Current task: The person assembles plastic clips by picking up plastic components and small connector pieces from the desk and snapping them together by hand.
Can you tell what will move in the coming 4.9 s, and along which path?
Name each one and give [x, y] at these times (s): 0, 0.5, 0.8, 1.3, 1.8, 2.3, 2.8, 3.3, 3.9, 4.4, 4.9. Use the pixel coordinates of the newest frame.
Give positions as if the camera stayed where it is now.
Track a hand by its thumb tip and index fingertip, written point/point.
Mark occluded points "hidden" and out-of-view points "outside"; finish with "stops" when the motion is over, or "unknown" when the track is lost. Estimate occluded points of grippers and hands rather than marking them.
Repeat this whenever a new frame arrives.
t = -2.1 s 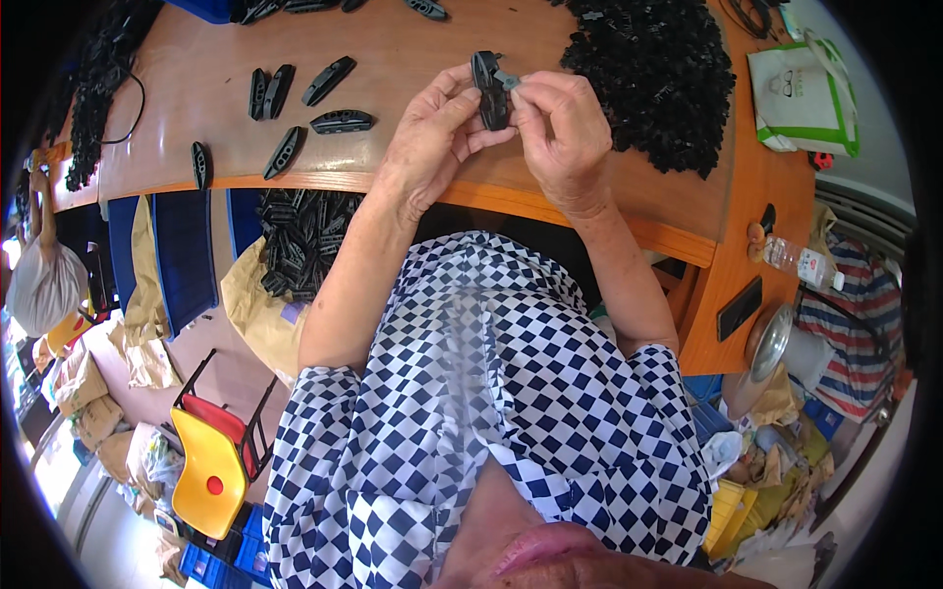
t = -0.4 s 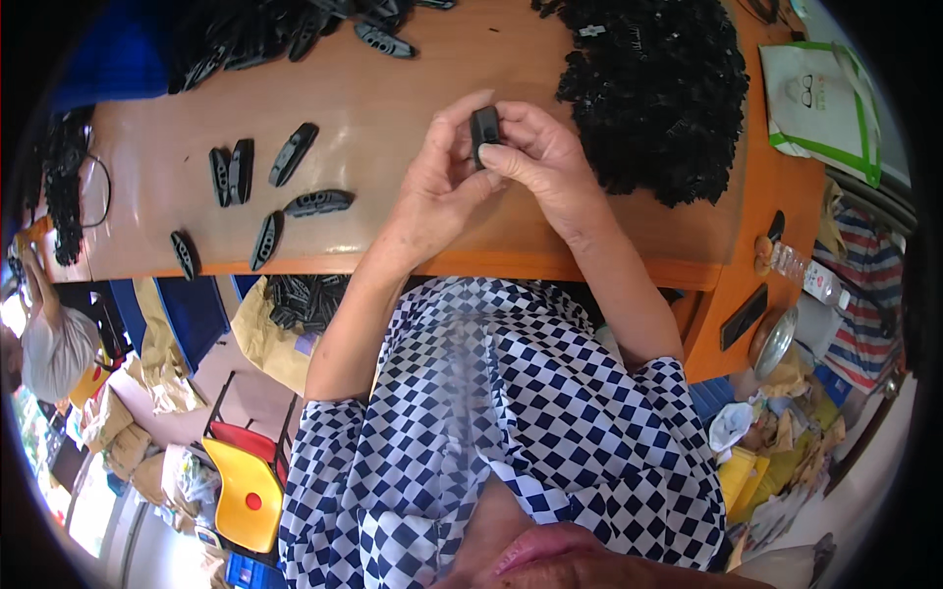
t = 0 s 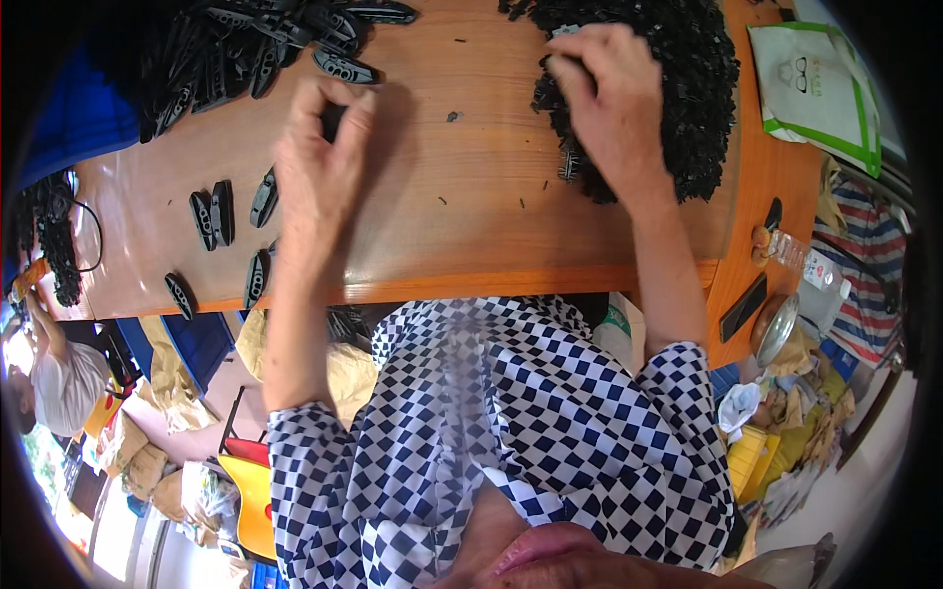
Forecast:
black plastic clip body: [333, 121] [340, 174] [345, 208] [371, 178] [373, 169] [383, 169] [344, 189] [306, 212] stops
black plastic clip body: [346, 66] [354, 62] [386, 101] [405, 106] [401, 115] [411, 120] [378, 163] [345, 213] stops
small black connector piece: hidden hidden [512, 32] [424, 98] hidden hidden hidden hidden hidden hidden hidden
small black connector piece: hidden hidden hidden hidden hidden hidden [499, 77] [491, 69] [467, 101] [429, 121] hidden
left hand: [371, 105]/[363, 95] [341, 74]/[348, 54] [385, 101]/[392, 96] [437, 122]/[411, 97] [437, 129]/[406, 105] [439, 158]/[410, 98] [392, 245]/[411, 190] [273, 44]/[282, 18] [419, 111]/[407, 82] [444, 137]/[412, 95] [450, 143]/[417, 98]
right hand: [549, 69]/[551, 51] [570, 34]/[564, 35] [530, 42]/[531, 39] [435, 102]/[431, 95] [434, 112]/[436, 109] [410, 136]/[401, 110] [498, 94]/[517, 76] [504, 64]/[496, 55] [490, 109]/[477, 93] [442, 123]/[438, 115] [441, 119]/[439, 110]

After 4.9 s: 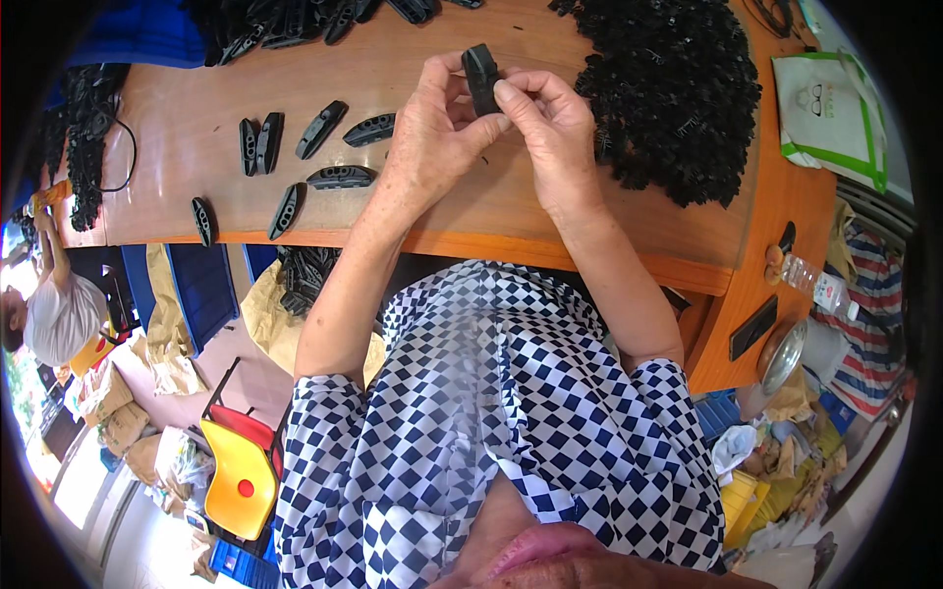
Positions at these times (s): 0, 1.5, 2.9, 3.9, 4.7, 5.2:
black plastic clip body: [482, 81] [473, 123] stops
black plastic clip body: hidden [437, 15] [519, 95] [531, 136] [517, 152] [476, 171]
small black connector piece: hidden [567, 3] [570, 86] hidden hidden hidden
small black connector piece: hidden hidden hidden hidden [570, 6] outside
left hand: [505, 115]/[479, 71] [409, 20]/outside [497, 110]/[515, 76] [549, 182]/[542, 109] [522, 175]/[532, 131] [428, 24]/[430, 4]
right hand: [501, 89]/[499, 83] [571, 4]/[573, 1] [592, 107]/[603, 103] [541, 151]/[547, 116] [559, 100]/[555, 75] [559, 12]/[560, 5]

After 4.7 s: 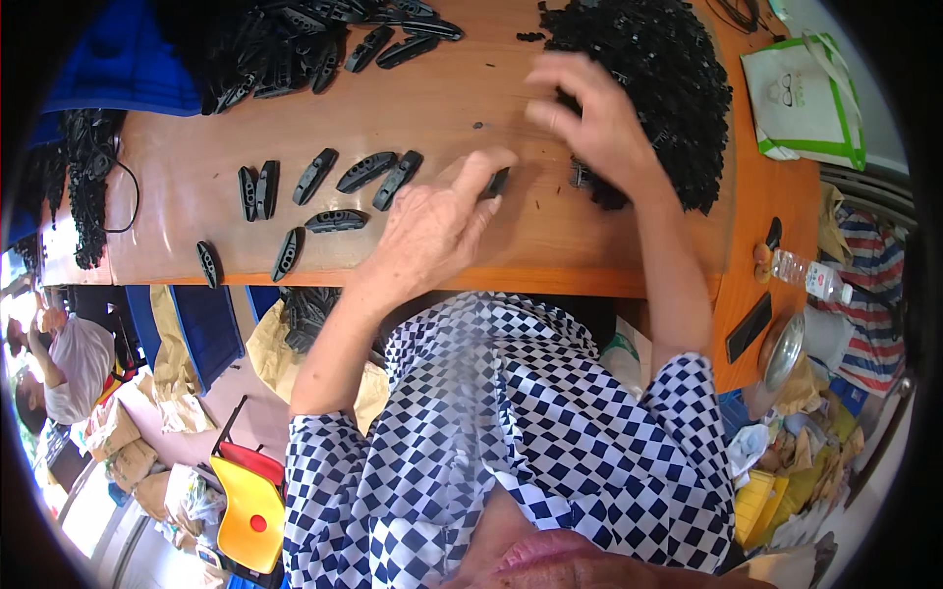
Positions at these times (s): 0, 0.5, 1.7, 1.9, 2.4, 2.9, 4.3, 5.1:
black plastic clip body: [494, 183] [448, 202] stops
black plastic clip body: hidden hidden [515, 148] [511, 153] [512, 161] [459, 176] [516, 222] [516, 222]
black plastic clip body: hidden hidden hidden hidden hidden hidden [488, 118] [507, 151]
small black connector piece: [529, 37] [515, 27] [523, 134] hidden hidden hidden hidden hidden
left hand: [497, 206]/[502, 164] [402, 66]/[402, 46] [505, 155]/[501, 114] [512, 170]/[501, 127] [509, 185]/[498, 125] [465, 235]/[519, 183] [522, 159]/[477, 114] [523, 186]/[513, 125]
right hand: [526, 130]/[521, 107] [522, 42]/[523, 34] [528, 139]/[521, 133] [519, 146]/[518, 128] [498, 165]/[493, 134] [570, 127]/[569, 125] [514, 145]/[511, 133] [512, 168]/[504, 142]

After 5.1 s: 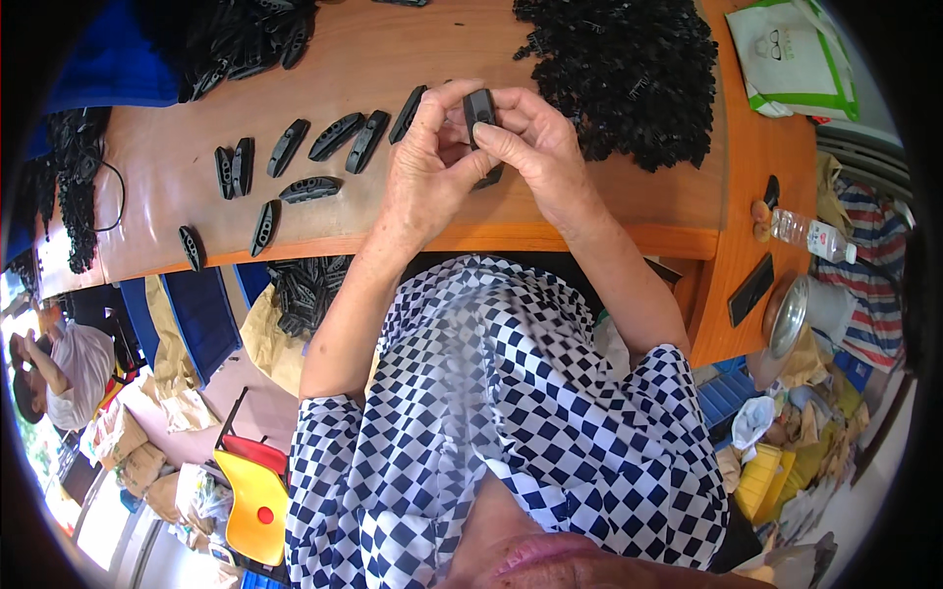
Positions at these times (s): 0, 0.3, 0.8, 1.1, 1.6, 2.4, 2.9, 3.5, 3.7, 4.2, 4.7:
black plastic clip body: [480, 118] [460, 135] [432, 117] [432, 117] [432, 117] [432, 117] [432, 117] [432, 117] [432, 117] [432, 117] hidden
black plastic clip body: hidden hidden hidden outside [473, 67] [485, 101] [504, 104] [443, 171] stops
black plastic clip body: hidden hidden hidden hidden hidden hidden hidden [266, 64] [285, 56] [358, 36] [478, 68]
small black connector piece: hidden hidden [517, 38] [530, 44] [532, 71] hidden hidden hidden hidden hidden hidden
small black connector piece: hidden hidden hidden hidden hidden hidden hidden hidden hidden [573, 27] [505, 75]
left hand: [493, 149]/[477, 86] [453, 163]/[473, 102] [405, 29]/[421, 9] [389, 9]/outside [458, 76]/[469, 44] [498, 131]/[489, 79] [510, 139]/[503, 77] [409, 126]/[407, 100] [297, 74]/[281, 56] [359, 61]/[346, 48] [488, 93]/[479, 64]
right hand: [478, 129]/[469, 105] [532, 82]/[528, 61] [524, 51]/[521, 33] [554, 39]/[539, 33] [535, 73]/[529, 62] [501, 105]/[499, 85] [497, 115]/[485, 91] [579, 19]/[581, 10] [586, 28]/[590, 21] [584, 22]/[574, 14] [520, 80]/[512, 70]

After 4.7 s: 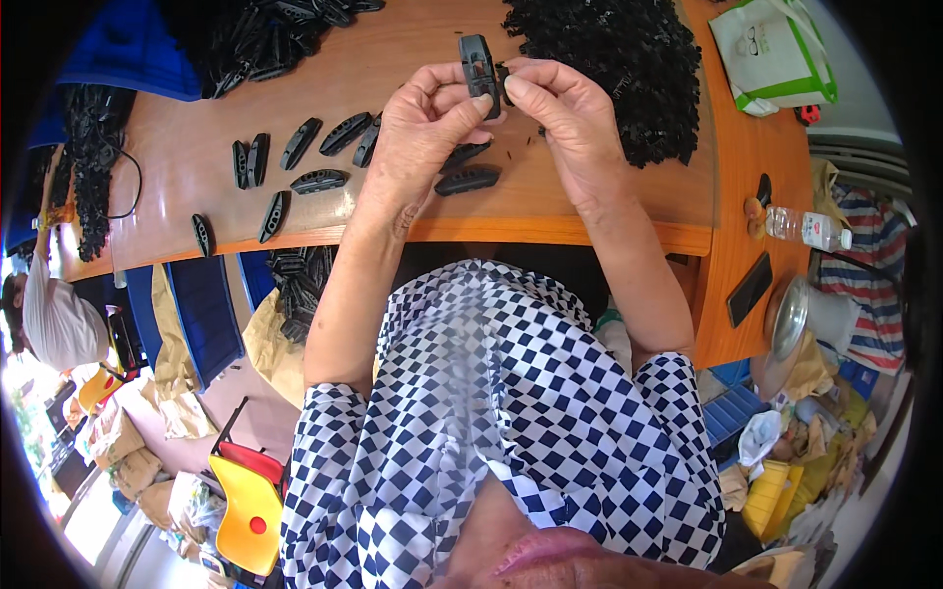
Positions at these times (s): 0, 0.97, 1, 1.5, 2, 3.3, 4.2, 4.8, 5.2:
black plastic clip body: [479, 75] [484, 103] [486, 100] [488, 89] [475, 146] stops
black plastic clip body: hidden hidden hidden hidden hidden [512, 85] [494, 87] [484, 104] [454, 93]
small black connector piece: hidden hidden hidden hidden hidden [557, 62] [508, 90] hidden hidden
left hand: [488, 98]/[480, 74] [494, 140]/[483, 94] [495, 136]/[483, 91] [497, 124]/[484, 64] [485, 111]/[475, 88] [512, 86]/[515, 73] [518, 113]/[500, 77] [501, 141]/[473, 84] [463, 122]/[456, 80]
right hand: [516, 85]/[509, 77] [502, 114]/[494, 93] [499, 112]/[496, 85] [479, 98]/[468, 84] [582, 50]/[581, 39] [584, 65]/[572, 49] [518, 96]/[512, 92] [488, 114]/[481, 94] [486, 98]/[493, 79]

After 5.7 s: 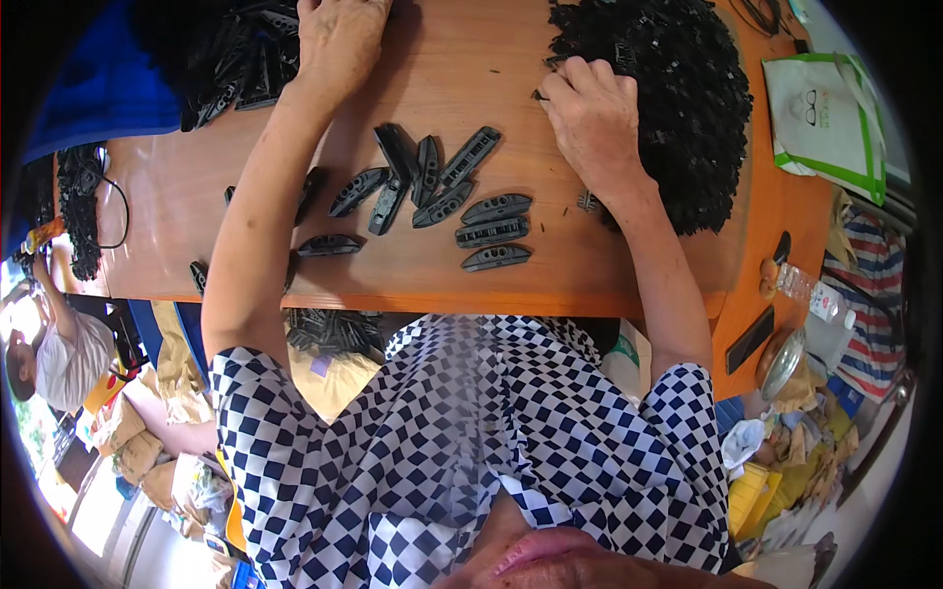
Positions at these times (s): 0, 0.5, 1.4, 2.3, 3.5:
black plastic clip body: [389, 202] [389, 202] [389, 202] [389, 202] [286, 213]
black plastic clip body: [427, 169] [427, 169] [427, 169] [427, 169] [296, 186]
black plastic clip body: [497, 256] [497, 256] [497, 256] [497, 256] [348, 251]
black plastic clip body: [492, 231] [492, 231] hidden hidden [354, 217]
black plastic clip body: hidden [445, 17] [550, 112] [543, 140] hidden
black plastic clip body: [330, 244] [330, 244] [330, 244] [330, 244] [266, 239]
small black connector piece: [539, 96] [583, 87] [566, 129] hidden hidden
left hand: [372, 13]/outside outside/[419, 2] [567, 154]/[552, 96] [542, 173]/[544, 113] [275, 157]/[264, 120]
right hand: [553, 98]/[556, 90] [594, 93]/[590, 81] [572, 137]/[572, 124] [541, 151]/[528, 125] [408, 231]/[319, 174]

